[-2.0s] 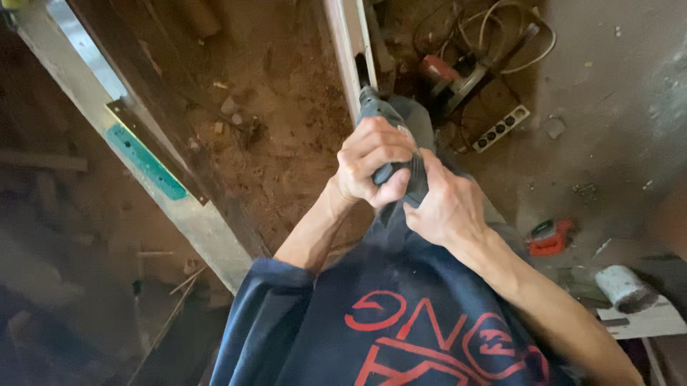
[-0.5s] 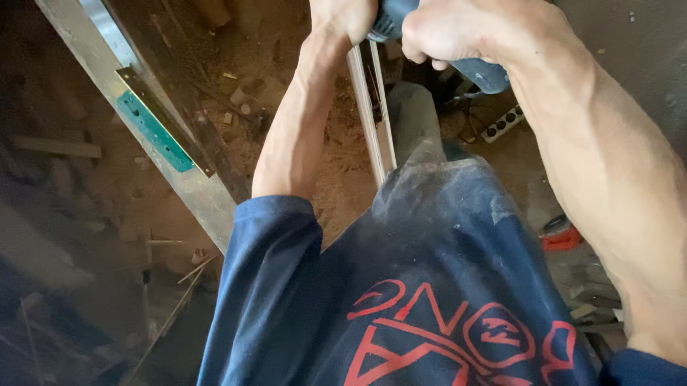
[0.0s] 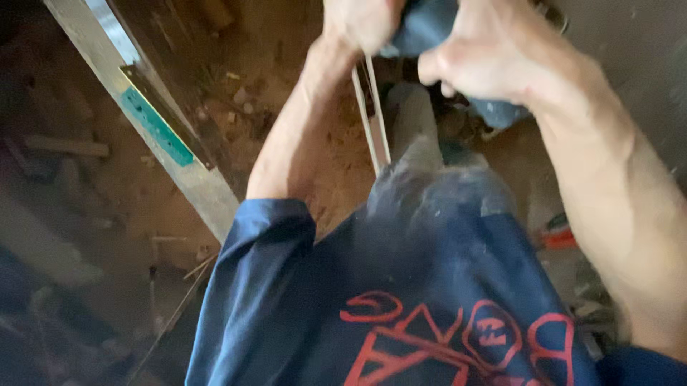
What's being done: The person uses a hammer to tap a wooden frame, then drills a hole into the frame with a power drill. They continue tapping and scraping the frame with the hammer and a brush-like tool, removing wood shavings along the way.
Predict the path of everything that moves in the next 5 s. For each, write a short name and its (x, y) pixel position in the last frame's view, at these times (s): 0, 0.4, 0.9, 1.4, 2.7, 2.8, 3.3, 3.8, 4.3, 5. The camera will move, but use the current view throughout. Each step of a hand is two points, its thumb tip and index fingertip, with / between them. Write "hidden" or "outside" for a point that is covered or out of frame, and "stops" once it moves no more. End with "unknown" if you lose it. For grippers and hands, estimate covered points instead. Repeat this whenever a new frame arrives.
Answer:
dark grey power drill: (429, 30) (400, 38) (399, 118) (423, 132) (434, 24) (435, 10) (437, 2) (445, 1) stops
hatchet with wooden handle: hidden hidden (382, 12) (382, 12) (382, 12) (382, 12) (382, 12) (376, 8) (423, 28) (466, 51)
chisel with frayed wooden handle: hidden hidden hidden hidden hidden hidden outside outside (394, 25) (397, 96)
right hand: (435, 72)/(445, 48) (407, 77)/(416, 29) (416, 152)/(421, 124) (450, 218)/(463, 153) (435, 55)/(430, 24) (436, 41)/(427, 11) (433, 30)/outside (368, 39)/(383, 10) (413, 46)/(410, 52) (459, 122)/(451, 93)

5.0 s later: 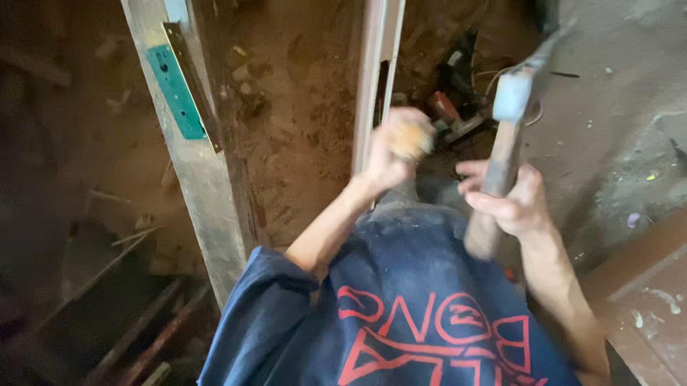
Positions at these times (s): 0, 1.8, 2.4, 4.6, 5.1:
hatchet with wooden handle: (505, 150) (483, 212) (448, 160) (512, 191) (503, 183)
chisel with frayed wooden handle: (408, 142) hidden (410, 43) hidden hidden
right hand: (473, 193)/(472, 168) (451, 180)/(458, 167) (433, 140)/(437, 143) (483, 180)/(495, 165) (478, 172)/(491, 157)

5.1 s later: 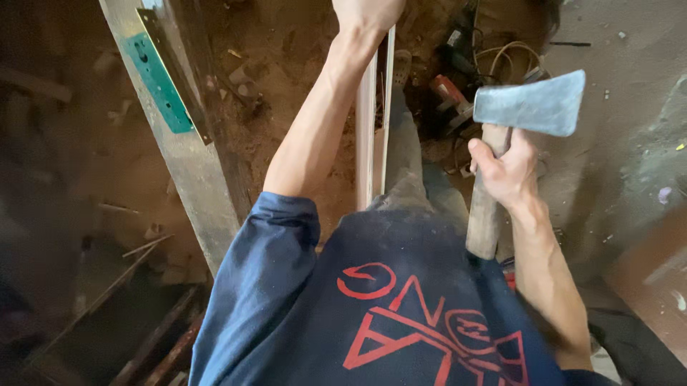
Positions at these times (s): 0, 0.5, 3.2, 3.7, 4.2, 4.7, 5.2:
hatchet with wooden handle: (499, 145) (520, 93) (502, 67) (496, 79) (506, 143) (510, 142) (449, 141)
chisel with frayed wooden handle: hidden outside hidden hidden hidden (381, 75) (398, 94)
right hand: (474, 141)/(488, 125) (459, 97)/(476, 76) (454, 16)/outside (455, 29)/(462, 22) (475, 137)/(482, 123) (473, 149)/(490, 125) (428, 162)/(429, 136)

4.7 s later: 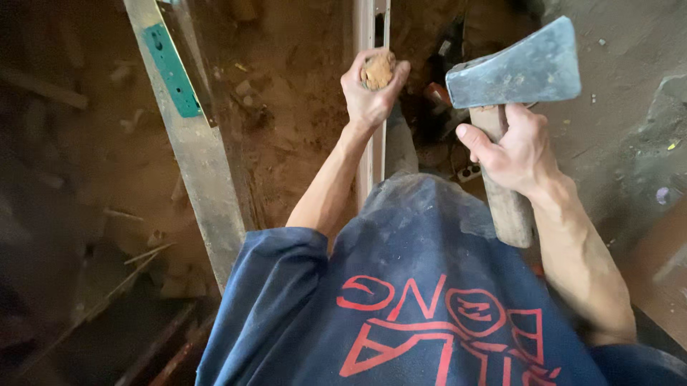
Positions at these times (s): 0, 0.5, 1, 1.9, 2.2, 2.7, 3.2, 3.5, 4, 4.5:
hatchet with wooden handle: (496, 120) (439, 118) (413, 135) (471, 149) (479, 159) (482, 152) (482, 113) (467, 104) (415, 113) (488, 108)
chisel with frayed wooden handle: (377, 72) (393, 89) (390, 97) (392, 153) (379, 145) (359, 70) (367, 70) (370, 70) (378, 96) (394, 62)
left hand: (404, 67)/(389, 58) (417, 92)/(406, 73) (415, 84)/(401, 74) (396, 157)/(409, 144) (401, 133)/(390, 121) (391, 62)/(373, 58) (397, 64)/(379, 56) (398, 65)/(380, 56) (409, 86)/(393, 62) (421, 58)/(404, 42)
right hand: (462, 128)/(477, 108) (420, 139)/(420, 115) (407, 137)/(412, 126) (445, 147)/(456, 118) (454, 157)/(470, 135) (455, 153)/(467, 136) (444, 125)/(461, 94) (424, 124)/(433, 75) (399, 134)/(407, 117) (451, 119)/(464, 89)

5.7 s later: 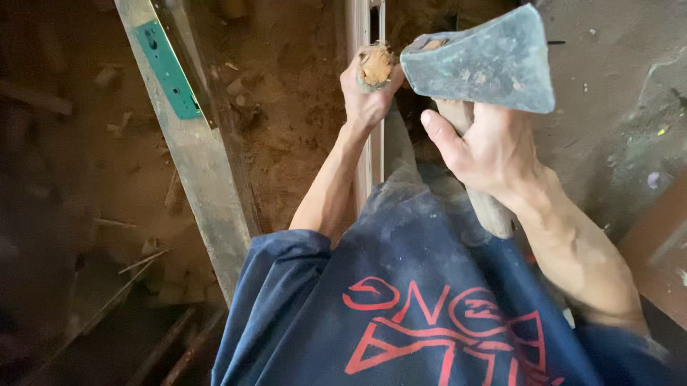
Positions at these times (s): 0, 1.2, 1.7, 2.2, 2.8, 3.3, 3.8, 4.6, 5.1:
hatchet with wooden handle: (467, 105) (476, 116) (464, 82) (452, 49) (421, 48) outside outside stops
chisel with frayed wooden handle: (375, 66) (358, 6) (365, 8) (371, 10) (310, 11) (233, 76) (248, 78) (435, 52) (393, 143)
left hand: (399, 67)/(386, 52) outside unknown
right hand: (427, 116)/(437, 75) (446, 118)/(460, 85) unknown

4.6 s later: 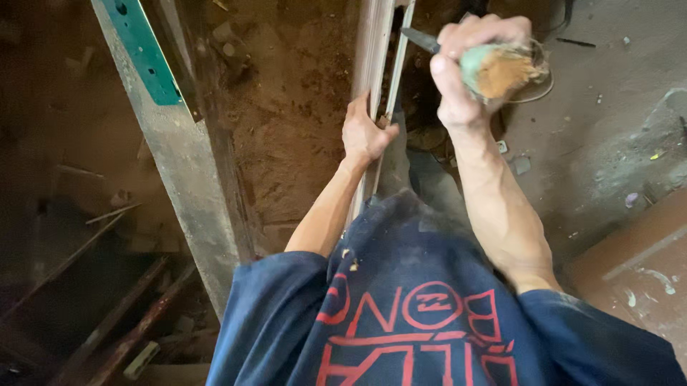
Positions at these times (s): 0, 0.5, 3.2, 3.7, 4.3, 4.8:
chisel with frayed wooden handle: (478, 64) (401, 144) (415, 93) (433, 79) (461, 58) (407, 78)
left hand: (395, 127)/(365, 91) (395, 127)/(373, 90) (395, 154)/(367, 110) (392, 156)/(366, 109) (382, 156)/(361, 109) (380, 160)/(358, 111)
right hand: (440, 61)/(473, 39) (370, 114)/(383, 115) (394, 64)/(403, 81) unknown

